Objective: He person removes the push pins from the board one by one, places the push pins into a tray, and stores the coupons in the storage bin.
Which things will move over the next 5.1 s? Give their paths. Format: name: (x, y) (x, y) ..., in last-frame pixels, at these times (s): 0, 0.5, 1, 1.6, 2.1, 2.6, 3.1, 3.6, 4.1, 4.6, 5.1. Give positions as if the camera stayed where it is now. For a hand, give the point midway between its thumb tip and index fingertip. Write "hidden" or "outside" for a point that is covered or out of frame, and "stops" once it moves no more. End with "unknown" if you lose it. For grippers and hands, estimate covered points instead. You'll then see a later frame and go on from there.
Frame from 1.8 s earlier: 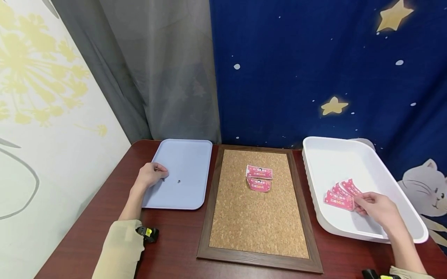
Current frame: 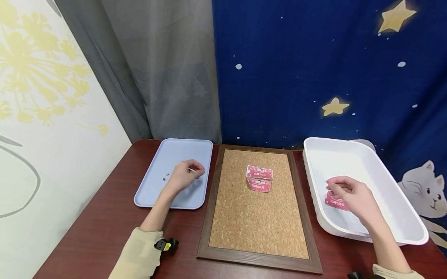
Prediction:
left hand: (199, 171) (214, 174) (229, 176) (248, 176) (255, 178) (254, 182) stops
right hand: (326, 184) (309, 181) (290, 179) (273, 179) (270, 183) stops

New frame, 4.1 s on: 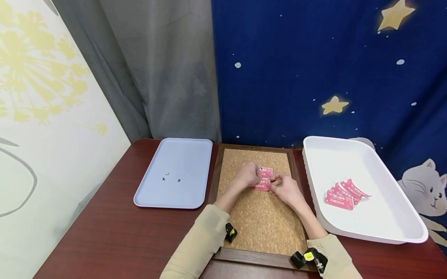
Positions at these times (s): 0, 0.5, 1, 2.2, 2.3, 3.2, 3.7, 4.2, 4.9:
pink coupon: (261, 185) (261, 185) (260, 184) (273, 179) (277, 179) (309, 177) (323, 178) (339, 177) (343, 194)
left hand: (255, 181) (254, 181) (254, 181) (235, 177) (232, 177) (196, 173) (178, 173) (172, 174) (171, 177)
right hand: (266, 184) (267, 183) (267, 183) (282, 179) (286, 179) (320, 180) (335, 182) (351, 183) (359, 195)

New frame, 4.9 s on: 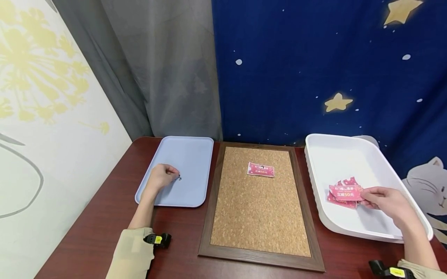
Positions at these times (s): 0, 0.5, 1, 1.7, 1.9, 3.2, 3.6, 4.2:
pink coupon: (346, 193) (345, 202) stops
left hand: (172, 175) (172, 176) (171, 173) (175, 169) (182, 170) (228, 172) (236, 172) (246, 173)
right hand: (362, 193) (358, 199) (364, 193) (356, 184) (346, 182) (295, 174) (283, 170) (273, 173)

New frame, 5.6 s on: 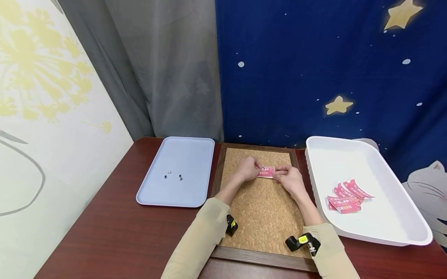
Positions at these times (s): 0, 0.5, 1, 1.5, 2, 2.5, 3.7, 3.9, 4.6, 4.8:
pink coupon with white border: (265, 172) (267, 172) (268, 172) (268, 172) (268, 172) (268, 171) (270, 170) (276, 170) (302, 170) (313, 170)
left hand: (256, 170) (257, 169) (259, 169) (260, 168) (259, 169) (259, 169) (245, 168) (238, 167) (209, 172) (199, 173)
right hand: (272, 173) (271, 173) (271, 173) (271, 173) (271, 173) (271, 174) (281, 175) (288, 175) (315, 176) (326, 177)

